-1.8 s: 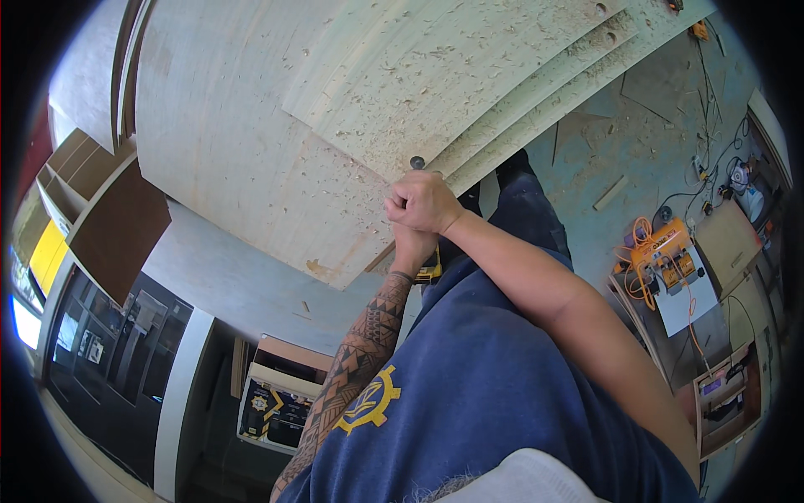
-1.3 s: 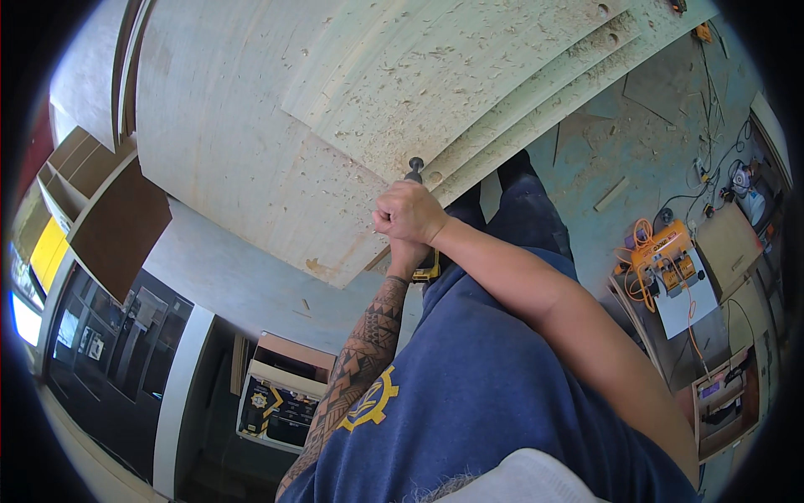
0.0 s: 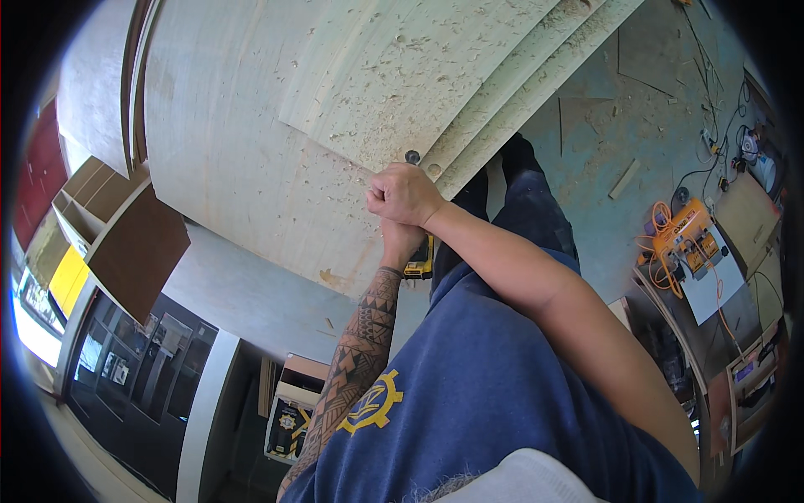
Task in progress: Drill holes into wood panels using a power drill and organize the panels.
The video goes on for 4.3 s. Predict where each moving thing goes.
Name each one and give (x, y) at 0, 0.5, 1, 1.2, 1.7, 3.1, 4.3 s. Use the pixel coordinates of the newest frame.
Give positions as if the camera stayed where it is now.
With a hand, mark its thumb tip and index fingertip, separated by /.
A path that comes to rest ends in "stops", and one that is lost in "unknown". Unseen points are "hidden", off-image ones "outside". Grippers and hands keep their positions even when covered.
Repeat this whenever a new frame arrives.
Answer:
yellow and black cordless drill with boring bit: (411, 220) (395, 264) (407, 248) (411, 239) (413, 223) (310, 206) (267, 91)
left hand: (429, 206)/(417, 186) (403, 227)/(387, 207) (414, 211)/(403, 192) (417, 209)/(410, 192) (420, 212)/(406, 189) (331, 166)/(328, 164) (302, 80)/(295, 82)
right hand: (370, 191)/(384, 193) (351, 244)/(364, 235) (350, 214)/(372, 211) (358, 202)/(375, 199) (359, 194)/(376, 195) (622, 170)/(613, 165) (603, 142)/(605, 141)

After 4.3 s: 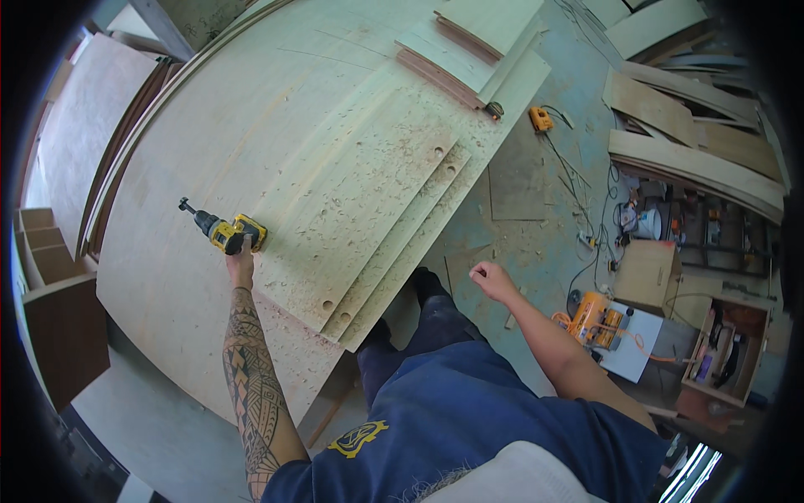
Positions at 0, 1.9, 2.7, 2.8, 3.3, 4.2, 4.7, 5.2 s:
pale wood panel with two round holes: (358, 204) (370, 314) (272, 388) (252, 377) (227, 378) stops
pale wood panel with two round holes: (402, 234) (402, 234) (402, 234) (402, 234) (357, 225) (414, 166) (403, 218) (379, 341)
left hand: (248, 234)/(240, 236) (351, 421)/(357, 418) (357, 433)/(367, 418) (337, 429)/(345, 415) (331, 338)/(319, 342) (263, 354)/(267, 354) (292, 345)/(295, 340) (359, 421)/(373, 425)
right hand: (470, 270)/(473, 270) (452, 174)/(445, 168) (355, 338)/(346, 321) (392, 303)/(388, 287) (454, 174)/(464, 158) (458, 99)/(462, 106) (471, 121)/(468, 124) (445, 188)/(435, 191)

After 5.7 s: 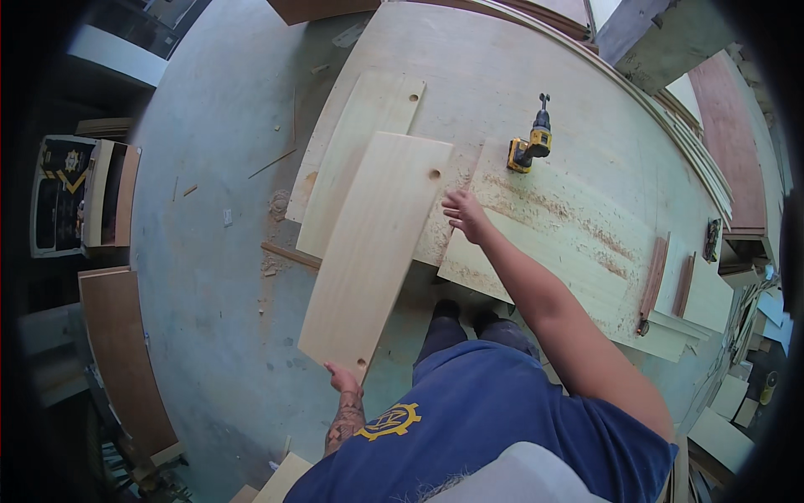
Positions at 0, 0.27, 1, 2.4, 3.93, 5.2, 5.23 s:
pale wood panel with two round holes: (373, 249) (344, 210) (512, 216) stops
plain pale wood panel: (710, 296) (710, 296) (710, 296) (710, 296) (709, 299) (715, 314) (716, 315)
left hand: (325, 357)/(345, 366) (328, 300)/(343, 306) (408, 264)/(400, 263) (588, 327)/(581, 323) (688, 269)/(686, 242) (687, 325)/(679, 303) (688, 323)/(681, 302)
right hand: (444, 193)/(450, 191) (454, 270)/(459, 252) (569, 373)/(565, 368) (599, 431)/(595, 431) (680, 336)/(673, 336) (699, 325)/(689, 326) (701, 323)/(691, 323)

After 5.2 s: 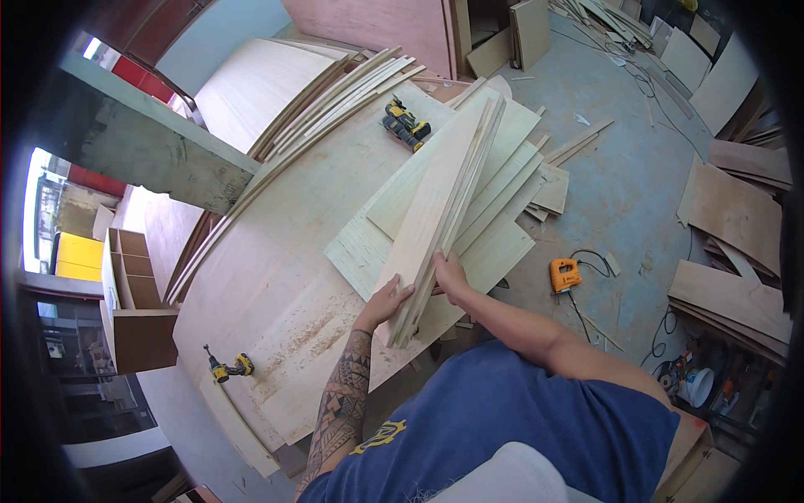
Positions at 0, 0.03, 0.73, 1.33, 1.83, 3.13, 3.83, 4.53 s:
plain pale wood panel: (433, 207) (433, 207) (434, 188) (399, 163) (346, 234) (330, 405) (288, 420) (294, 403)
pale wood panel with streaked grain: (450, 214) (449, 213) (429, 193) (402, 190) (361, 248) (361, 398) (329, 421) (328, 412)
greenish pale wood panel with flecked grain: (462, 216) (461, 215) (449, 218) (459, 216) (472, 185) (461, 213) stops
left hand: (411, 284)/(396, 272) (407, 284)/(392, 272) (379, 276)/(371, 256) (356, 271)/(333, 249) (302, 350)/(285, 339) (354, 497)/(338, 492) (277, 479)/(268, 470) (265, 454)/(258, 444)
right hand: (432, 251)/(442, 256) (430, 247)/(437, 254) (440, 259)/(447, 256) (476, 267)/(480, 263) (476, 235)/(480, 236) (381, 354)/(387, 366) (365, 387)/(376, 400) (374, 400)/(375, 407)

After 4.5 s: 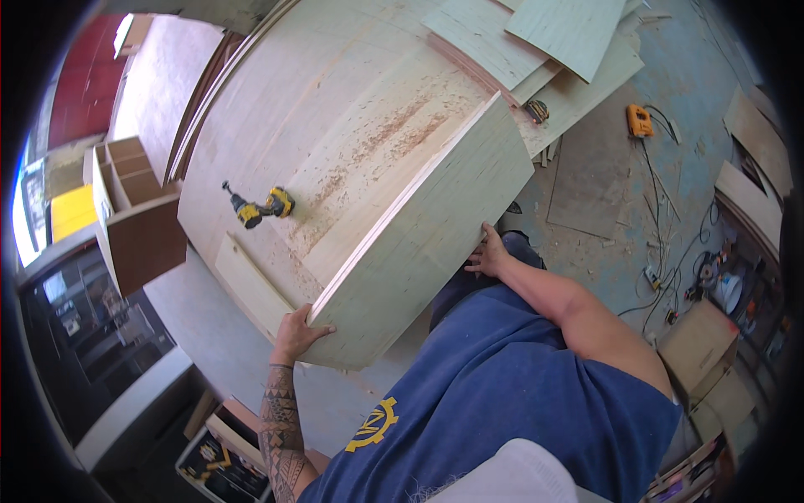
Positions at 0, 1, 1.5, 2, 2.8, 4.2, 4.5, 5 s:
plain pale wood panel: (402, 207) (414, 238) stops
pale wood panel with streaked grain: (425, 239) (407, 191) (404, 191) (417, 235) (251, 274) (383, 202) (376, 193) (383, 201)
left hand: (332, 327)/(317, 313) (320, 225)/(311, 217) (386, 271)/(365, 268) (378, 276)/(395, 260) (255, 364)/(257, 350) (335, 268)/(320, 280) (328, 268)/(319, 276) (343, 284)/(329, 289)
right hand: (483, 217)/(472, 235) (442, 200)/(460, 211) (496, 152)/(523, 132) (509, 235)/(520, 230) (484, 165)/(485, 172) (482, 142)/(503, 125) (479, 131)/(498, 116) (484, 143)/(497, 121)

